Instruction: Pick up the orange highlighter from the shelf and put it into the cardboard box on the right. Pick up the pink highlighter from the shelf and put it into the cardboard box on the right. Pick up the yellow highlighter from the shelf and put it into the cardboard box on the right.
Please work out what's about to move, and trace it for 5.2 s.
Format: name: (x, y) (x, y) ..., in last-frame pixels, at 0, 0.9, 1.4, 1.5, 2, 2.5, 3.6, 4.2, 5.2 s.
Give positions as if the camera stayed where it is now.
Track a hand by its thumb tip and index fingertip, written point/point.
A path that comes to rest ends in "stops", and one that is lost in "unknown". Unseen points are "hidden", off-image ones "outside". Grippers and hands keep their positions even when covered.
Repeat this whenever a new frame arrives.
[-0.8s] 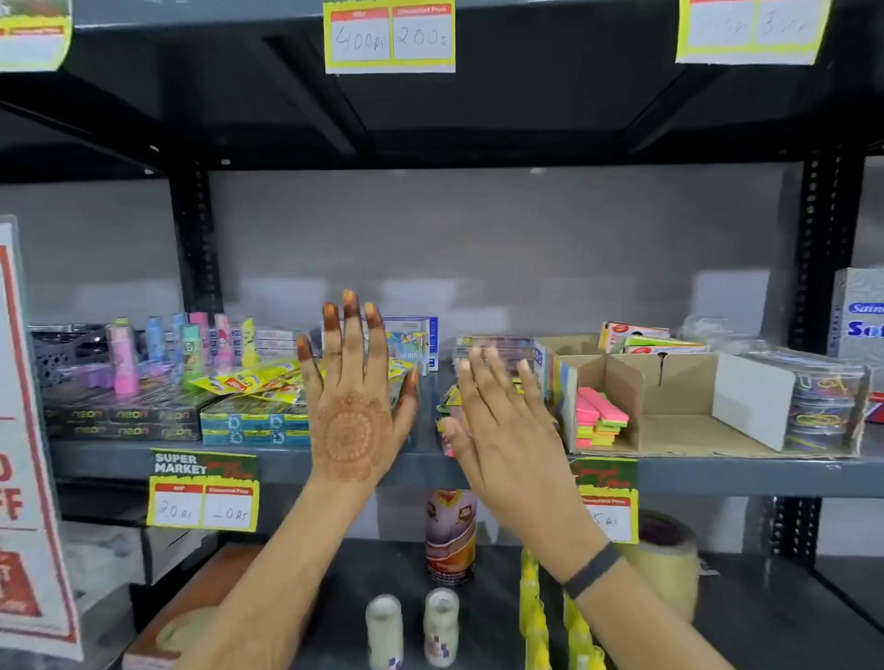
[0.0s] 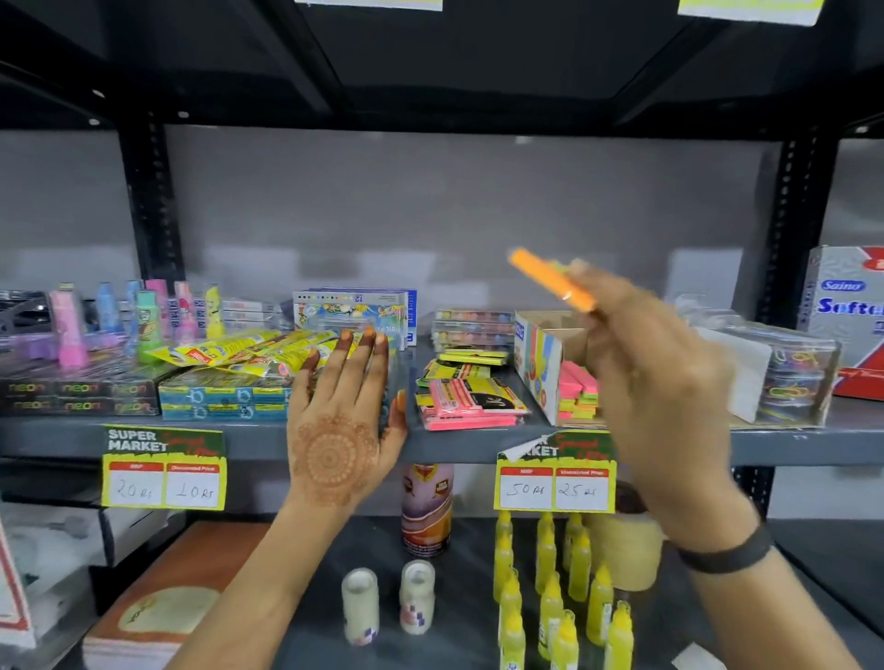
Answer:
orange sticky note pack: (551, 279) (617, 370) (652, 418) stops
pink sticky note pack: (470, 395) (470, 395) (451, 408) (460, 387) (648, 386) (647, 408) stops
pink sticky note pack: (472, 419) (472, 419) (472, 419) (472, 419) (472, 419) (472, 419) (643, 393) stops
yellow sticky note pack: (472, 355) (472, 355) (472, 355) (472, 355) (472, 355) (472, 355) (472, 355) hidden (436, 338)
left hand: (394, 387)/(374, 340) (390, 387)/(378, 365) (387, 391)/(380, 374) (387, 393)/(381, 374) (386, 402)/(376, 364) (384, 412)/(376, 361) stops
right hand: (596, 315)/(584, 268) (578, 369)/(570, 342) (501, 448)/(471, 410) (509, 414)/(480, 379) (684, 409)/(655, 375) (550, 413)/(523, 364) (670, 415)/(639, 382) (436, 351)/(434, 320) (471, 348)/(439, 334)

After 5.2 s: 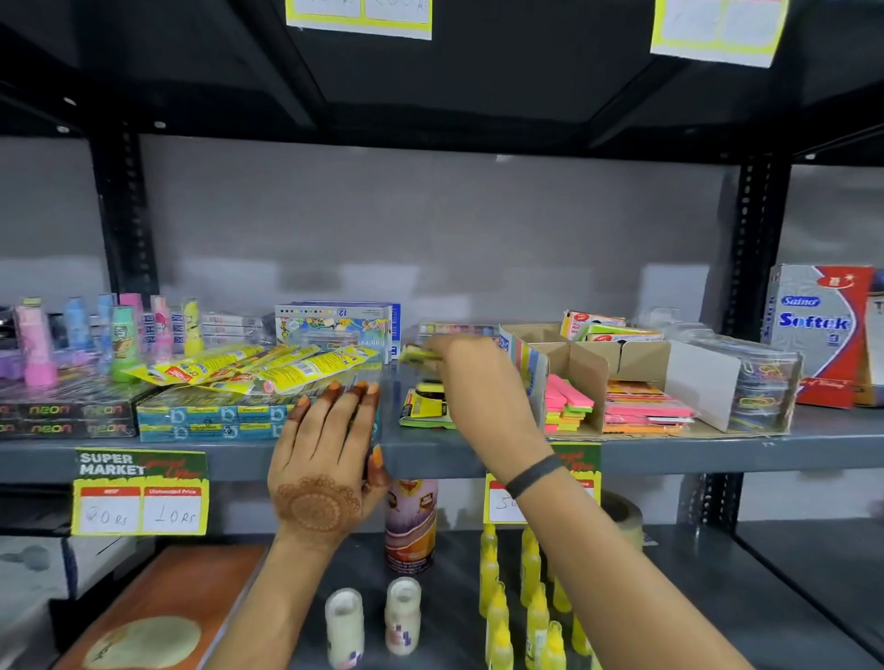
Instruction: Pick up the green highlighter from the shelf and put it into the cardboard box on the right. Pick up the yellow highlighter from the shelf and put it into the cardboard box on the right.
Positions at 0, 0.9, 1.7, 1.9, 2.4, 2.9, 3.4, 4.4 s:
yellow sticky note pack: (425, 354) (631, 389) (631, 403) stops
yellow sticky note pack: (430, 387) (430, 387) (446, 401) (445, 410) (536, 288) (626, 383) (637, 388) (637, 388)
green sticky note pack: (428, 410) (428, 410) (428, 410) (428, 410) (428, 410) (428, 410) (428, 410) (619, 339)
right hand: (459, 363)/(426, 350) (662, 401)/(628, 360) (426, 453)/(413, 404) (455, 470)/(433, 448) (595, 322)/(582, 286) (648, 414)/(626, 382) (405, 428)/(414, 387) (679, 360)/(658, 331)

